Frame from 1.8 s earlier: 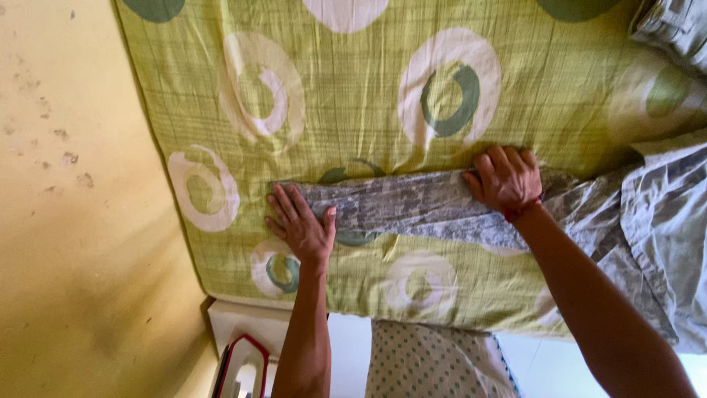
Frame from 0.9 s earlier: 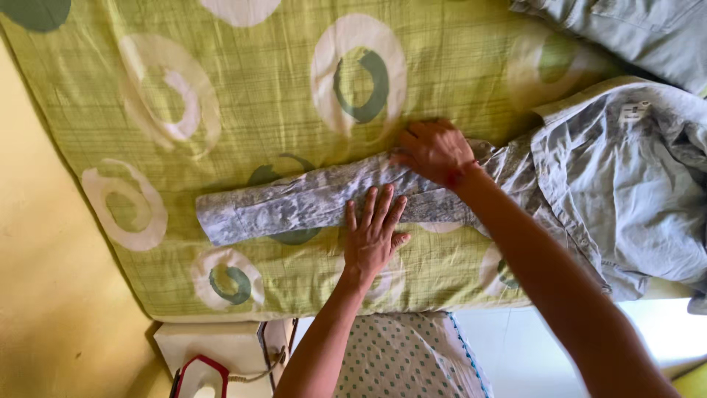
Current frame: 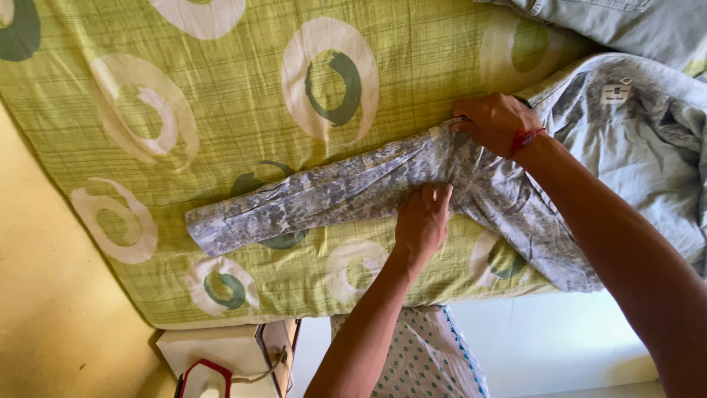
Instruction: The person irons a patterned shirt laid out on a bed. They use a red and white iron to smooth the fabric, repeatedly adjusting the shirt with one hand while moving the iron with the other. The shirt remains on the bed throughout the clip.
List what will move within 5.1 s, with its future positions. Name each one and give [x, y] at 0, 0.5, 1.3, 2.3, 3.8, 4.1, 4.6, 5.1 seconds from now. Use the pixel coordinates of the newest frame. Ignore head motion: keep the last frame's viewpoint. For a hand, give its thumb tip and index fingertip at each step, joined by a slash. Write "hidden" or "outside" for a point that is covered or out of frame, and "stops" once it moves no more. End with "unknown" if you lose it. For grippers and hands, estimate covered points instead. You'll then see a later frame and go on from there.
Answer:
grey patterned shirt: [497, 188] [515, 178] [494, 177] stops
red and white iron: [204, 384] [204, 384] [204, 384] [204, 384] [325, 240] [327, 290] [284, 343] [350, 226]
left hand: [441, 210]/[445, 185] [446, 206]/[443, 189] [264, 246]/[264, 249] outside [337, 263]/[331, 252] [334, 323]/[329, 321] [292, 377]/[289, 361] [370, 232]/[360, 227]
right hand: [455, 126]/[462, 115] [486, 129]/[497, 119] [337, 200]/[309, 195] [239, 255]/[214, 222] [415, 182]/[423, 136] [430, 187]/[438, 161] [313, 319]/[313, 310] [377, 373]/[373, 363]

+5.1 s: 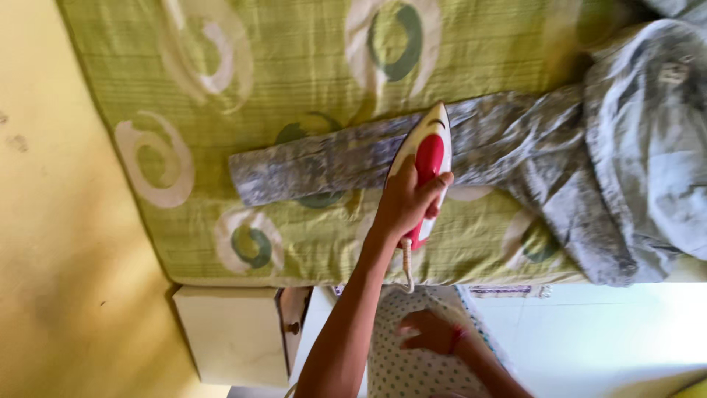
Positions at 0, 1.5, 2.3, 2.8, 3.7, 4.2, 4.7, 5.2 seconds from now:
grey patterned shirt: [547, 149] [579, 160] [577, 164] [563, 159] [566, 156] [574, 152] [574, 153] [566, 155]
red and white iron: [423, 171] [457, 156] [458, 160] [444, 155] [461, 158] [466, 155] [477, 143] [480, 143]
left hand: [446, 177]/[430, 176] [471, 168]/[456, 156] [478, 172]/[459, 161] [459, 164]/[441, 151] [478, 170]/[460, 162] [484, 168]/[468, 157] [498, 155]/[479, 147] [501, 155]/[480, 145]
right hand: [406, 343]/[402, 333] [553, 114]/[561, 96] [549, 96]/[561, 92] [505, 92]/[505, 89] [520, 106]/[520, 92] [543, 96]/[549, 90] [546, 92]/[547, 85] [552, 99]/[562, 89]

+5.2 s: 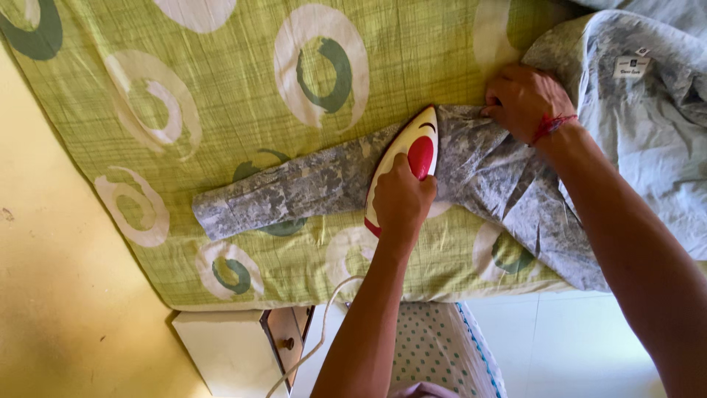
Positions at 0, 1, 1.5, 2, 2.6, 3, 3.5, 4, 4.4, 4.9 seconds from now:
grey patterned shirt: [503, 169] [518, 161] [535, 157] [533, 164] [538, 158] [535, 152] [526, 157] [503, 158] [506, 168] [507, 161]
red and white iron: [405, 167] [431, 143] [446, 148] [440, 167] [447, 168] [449, 160] [443, 172] [349, 178] [358, 205] [374, 143]
left hand: [427, 177]/[408, 168] [455, 156]/[436, 144] [475, 161]/[449, 150] [462, 179]/[442, 169] [469, 188]/[455, 171] [474, 175]/[456, 160] [468, 187]/[453, 164] [364, 187]/[348, 172] [375, 219]/[370, 198] [395, 161]/[391, 145]
right hand: [486, 110]/[495, 99] [483, 75]/[495, 74] [498, 81]/[509, 79] [526, 106]/[523, 84] [522, 91]/[512, 86] [507, 77]/[503, 79] [569, 39]/[551, 40] [483, 100]/[495, 85] [497, 108]/[502, 93] [505, 109]/[498, 90]

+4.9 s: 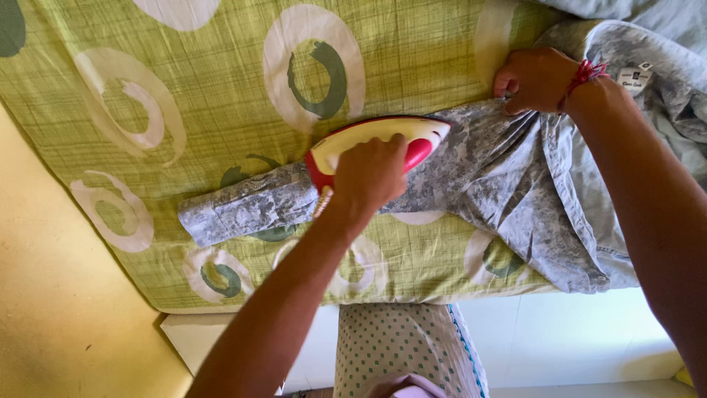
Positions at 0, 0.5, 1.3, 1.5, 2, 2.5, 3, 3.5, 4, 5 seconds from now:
grey patterned shirt: [508, 166] [510, 166] [509, 169] [506, 171] [509, 169] [501, 170] [503, 177] [496, 177] stops
red and white iron: [376, 151] [348, 145] [352, 168] [365, 198] [383, 201] [384, 186] [375, 233] [355, 245] [349, 246] [352, 196]
left hand: [397, 169]/[393, 153] [372, 166]/[365, 145] [372, 187]/[371, 162] [384, 213]/[377, 190] [405, 216]/[391, 198] [411, 196]/[394, 186] [397, 251]/[379, 243] [378, 263]/[358, 257] [374, 264]/[356, 258] [373, 197]/[356, 191]
right hand: [506, 114]/[499, 94] [544, 104]/[535, 92] [515, 106]/[517, 91] [515, 108]/[517, 94] [510, 115]/[514, 96] [496, 107]/[501, 99] [480, 120]/[489, 107] [456, 116]/[461, 111] [432, 115]/[435, 114] [439, 129]/[452, 111]

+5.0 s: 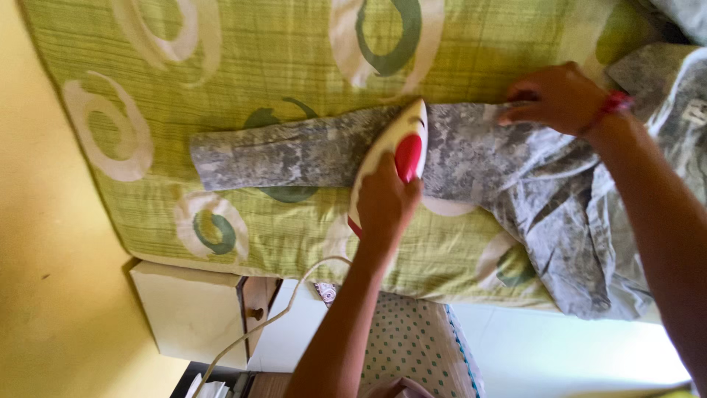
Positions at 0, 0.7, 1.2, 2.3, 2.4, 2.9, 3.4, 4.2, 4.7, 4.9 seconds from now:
grey patterned shirt: [541, 182] [546, 170] [553, 170] [541, 174] [541, 174] [523, 145] [525, 144] [531, 143] [522, 165] [521, 164]
red and white iron: [391, 168] [344, 181] [321, 166] [349, 176] [345, 179] [336, 158] [338, 170] [341, 165] [348, 167] [383, 175]
left hand: [414, 174]/[396, 164] [356, 178]/[338, 173] [326, 164]/[310, 162] [360, 196]/[365, 180] [355, 203]/[362, 189] [354, 184]/[351, 164] [354, 190]/[354, 174] [357, 191]/[355, 178] [368, 193]/[368, 176] [400, 199]/[401, 187]
right hand: [498, 119]/[514, 103] [554, 106]/[585, 96] [564, 116]/[579, 99] [439, 199]/[495, 169] [461, 191]/[492, 170] [388, 115]/[394, 97] [383, 101]/[391, 92] [392, 82]/[397, 77] [544, 99]/[555, 96] [551, 82]/[553, 83]

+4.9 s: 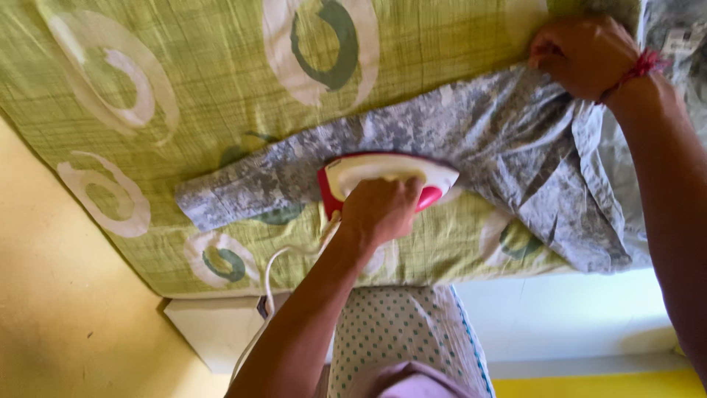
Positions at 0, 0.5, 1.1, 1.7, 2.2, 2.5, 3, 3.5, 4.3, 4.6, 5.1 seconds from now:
grey patterned shirt: [519, 144] [543, 139] [536, 141] [531, 145] [531, 148] [521, 151] [532, 134] [447, 139] stops
red and white iron: [384, 186] [422, 169] [426, 172] [445, 161] [450, 160] [452, 150] [438, 141] [328, 215] [226, 230] [217, 232] [216, 212]
left hand: [405, 204]/[403, 193] [448, 189]/[437, 171] [441, 193]/[439, 170] [469, 176]/[452, 160] [469, 174]/[456, 144] [473, 159]/[454, 146] [469, 145]/[451, 131] [335, 213]/[320, 216] [231, 233]/[221, 238] [218, 239]/[212, 241] [220, 212]/[214, 220]
right hand: [532, 53]/[536, 54] [542, 45]/[549, 42] [512, 181]/[499, 193] [511, 191]/[497, 199] [514, 190]/[507, 204] [509, 194]/[499, 206] [522, 180]/[505, 193] [525, 163]/[498, 194] [342, 45]/[349, 62] [335, 19]/[357, 58] [347, 19]/[366, 60]

